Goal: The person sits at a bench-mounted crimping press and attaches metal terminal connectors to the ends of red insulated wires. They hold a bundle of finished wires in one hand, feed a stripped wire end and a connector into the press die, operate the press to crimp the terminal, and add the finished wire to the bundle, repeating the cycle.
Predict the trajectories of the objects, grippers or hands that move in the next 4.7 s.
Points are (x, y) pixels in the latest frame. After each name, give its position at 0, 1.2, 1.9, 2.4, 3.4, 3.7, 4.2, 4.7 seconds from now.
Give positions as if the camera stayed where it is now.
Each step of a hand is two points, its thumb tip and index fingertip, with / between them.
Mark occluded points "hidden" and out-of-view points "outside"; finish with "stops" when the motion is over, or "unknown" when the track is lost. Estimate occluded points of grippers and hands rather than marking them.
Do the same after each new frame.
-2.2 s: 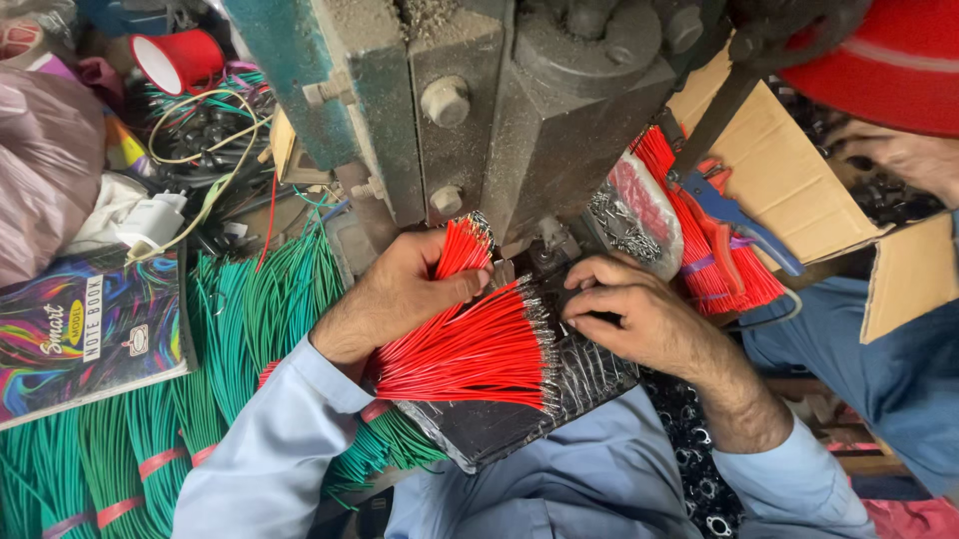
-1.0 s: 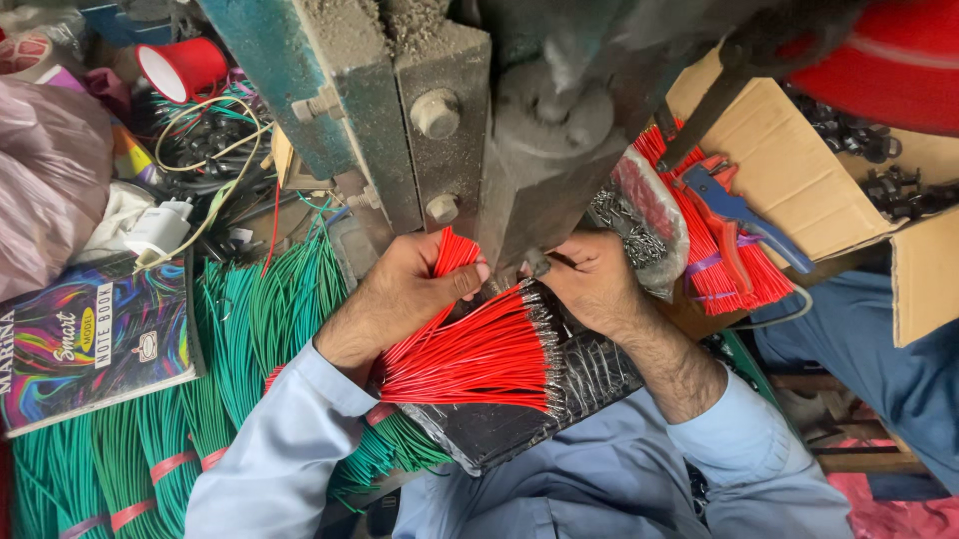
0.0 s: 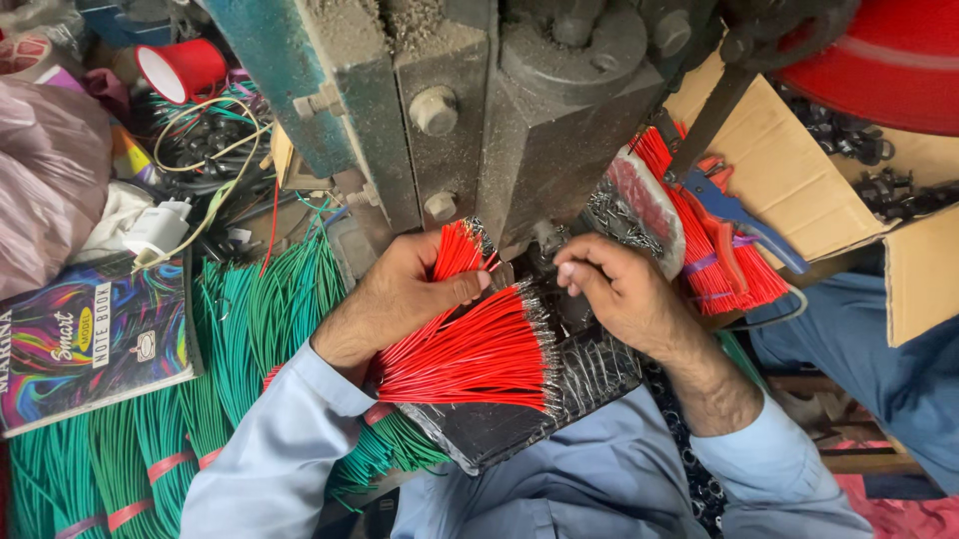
right hand: (567, 269)/(558, 262) (577, 292)/(564, 280) (531, 262)/(528, 259) (521, 264)/(522, 265) (532, 261)/(533, 255) (523, 262)/(528, 265) (546, 283)/(537, 275) (624, 254)/(606, 231)

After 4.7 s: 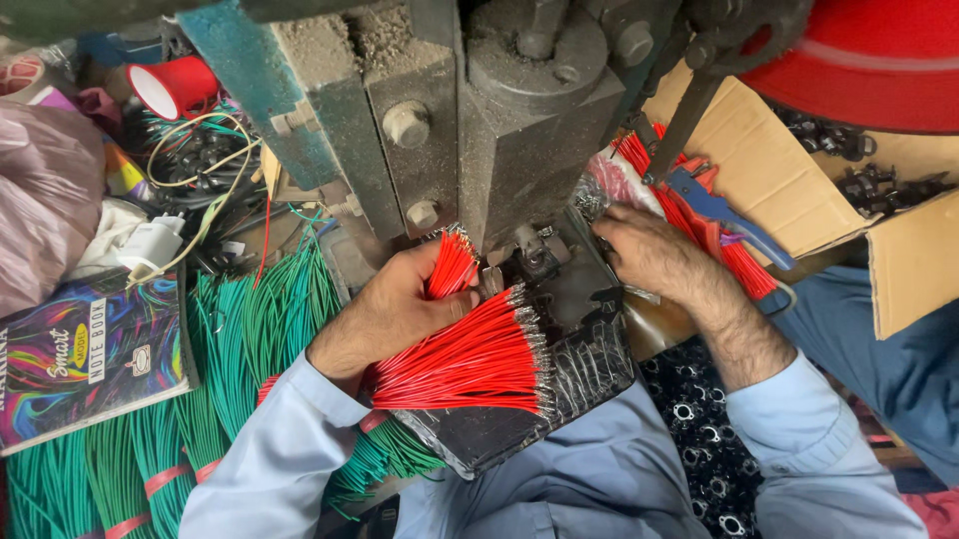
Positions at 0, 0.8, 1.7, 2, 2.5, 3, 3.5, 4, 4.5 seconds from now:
left hand: (475, 300)/(479, 279) (477, 286)/(476, 284) (477, 282)/(477, 279) (475, 279)/(475, 278) (472, 280)/(470, 284) (480, 286)/(482, 282) (483, 306)/(485, 301) (471, 283)/(473, 282) (477, 283)/(473, 287)
right hand: (617, 256)/(598, 233) (578, 315)/(571, 307) (541, 261)/(527, 255) (517, 267)/(523, 269) (515, 269)/(513, 269) (511, 266)/(507, 265) (512, 268)/(514, 267) (530, 249)/(523, 221) (580, 312)/(585, 304)

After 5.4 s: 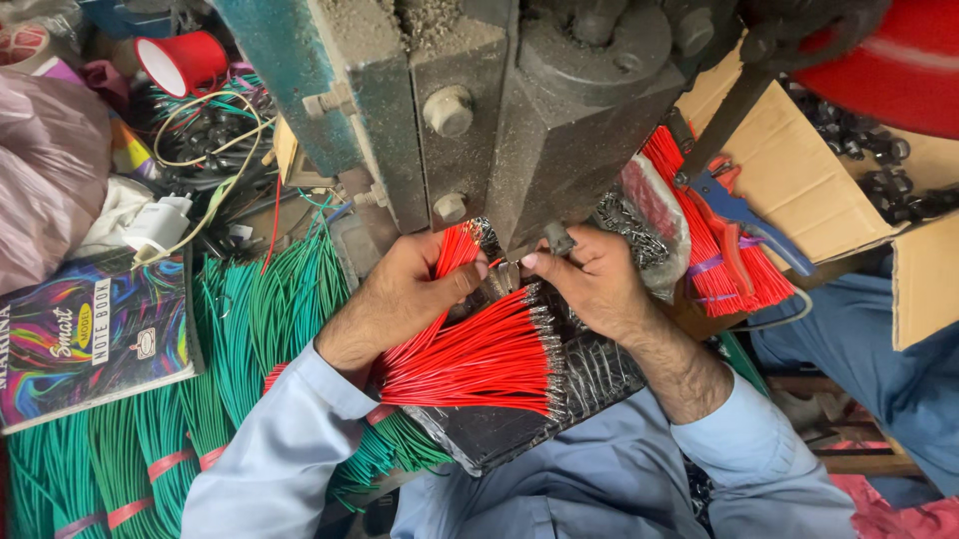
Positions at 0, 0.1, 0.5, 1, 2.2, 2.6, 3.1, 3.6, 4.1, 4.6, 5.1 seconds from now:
left hand: (483, 271)/(481, 273) (483, 271)/(480, 277) (482, 277)/(484, 274) (490, 295)/(484, 285) (483, 274)/(484, 275) (489, 274)/(488, 275) (486, 272)/(478, 280) (489, 280)/(488, 271) (485, 270)/(482, 275) (483, 272)/(479, 275) (486, 282)/(484, 278)
right hand: (532, 261)/(532, 260) (532, 260)/(535, 257) (523, 266)/(531, 267) (553, 285)/(543, 277) (541, 261)/(537, 253) (525, 268)/(530, 270) (523, 265)/(528, 263) (534, 259)/(526, 253) (523, 267)/(527, 265) (521, 267)/(521, 264) (571, 316)/(572, 301)

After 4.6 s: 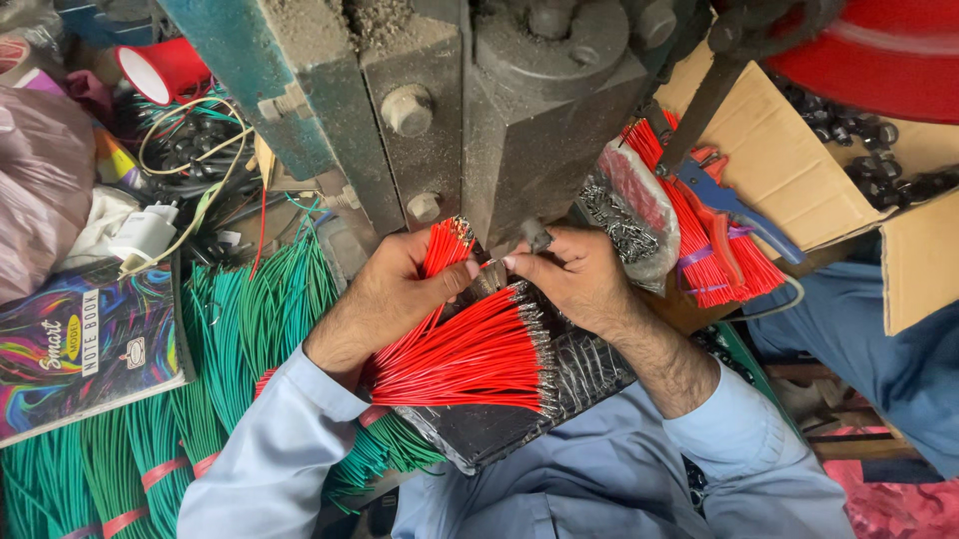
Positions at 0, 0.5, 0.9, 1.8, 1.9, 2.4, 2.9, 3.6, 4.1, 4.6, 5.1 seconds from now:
right hand: (513, 263)/(513, 261) (564, 311)/(565, 296) (558, 270)/(550, 262) (515, 262)/(515, 256) (519, 270)/(514, 259) (569, 314)/(566, 302) (528, 261)/(526, 257) (527, 257)/(532, 265) (567, 290)/(555, 282) (579, 292)/(567, 278) (528, 257)/(526, 257)

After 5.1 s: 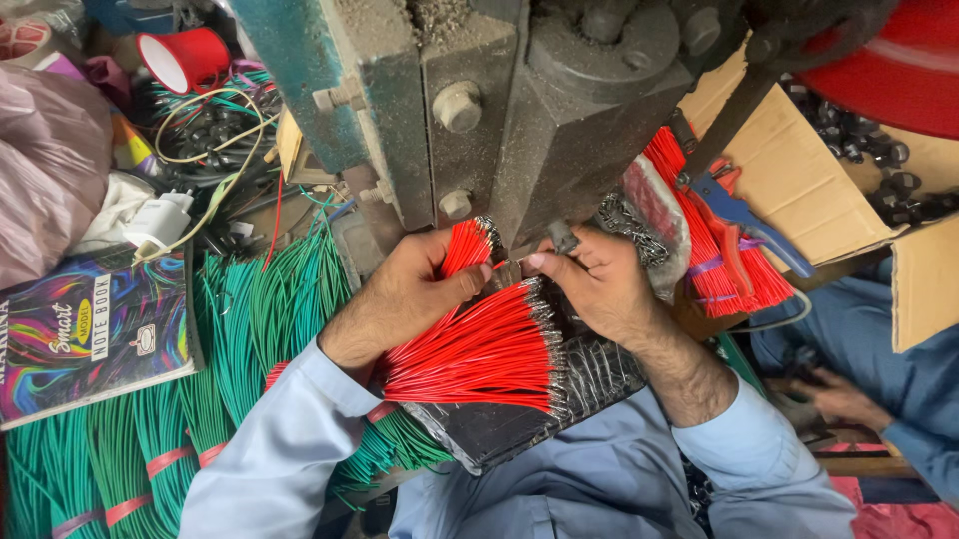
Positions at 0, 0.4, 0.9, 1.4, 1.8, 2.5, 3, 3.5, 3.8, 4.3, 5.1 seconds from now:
right hand: (537, 261)/(535, 261) (525, 266)/(531, 266) (592, 318)/(581, 300) (554, 267)/(542, 260) (529, 267)/(536, 271) (584, 326)/(576, 309) (539, 264)/(542, 259) (533, 262)/(528, 258) (551, 281)/(543, 273) (626, 253)/(604, 225) (607, 294)/(595, 287)

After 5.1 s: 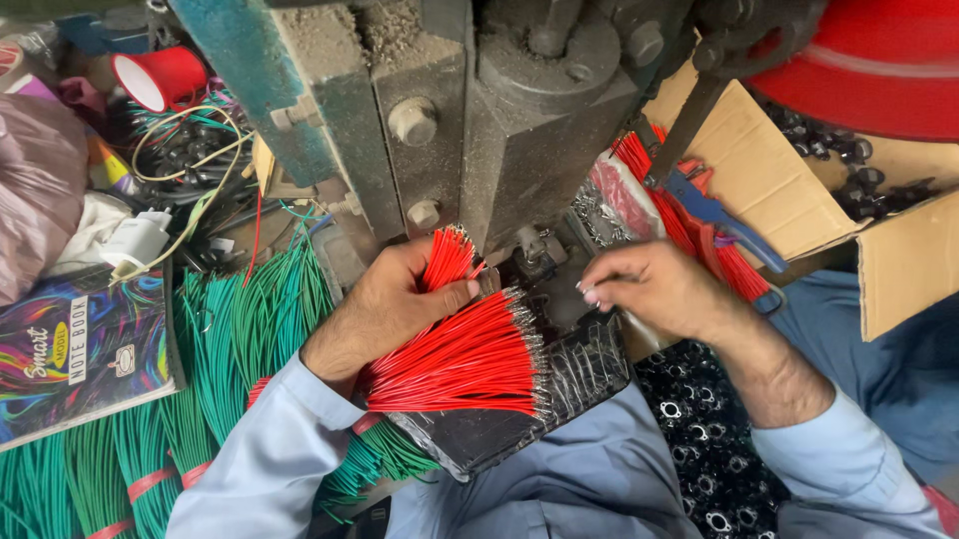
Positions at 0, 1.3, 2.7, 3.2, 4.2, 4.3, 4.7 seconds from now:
right hand: (591, 296)/(579, 290) (512, 272)/(511, 269) (556, 288)/(541, 276) (514, 267)/(518, 266) (565, 289)/(559, 280) (559, 275)/(551, 268) (512, 269)/(521, 275)

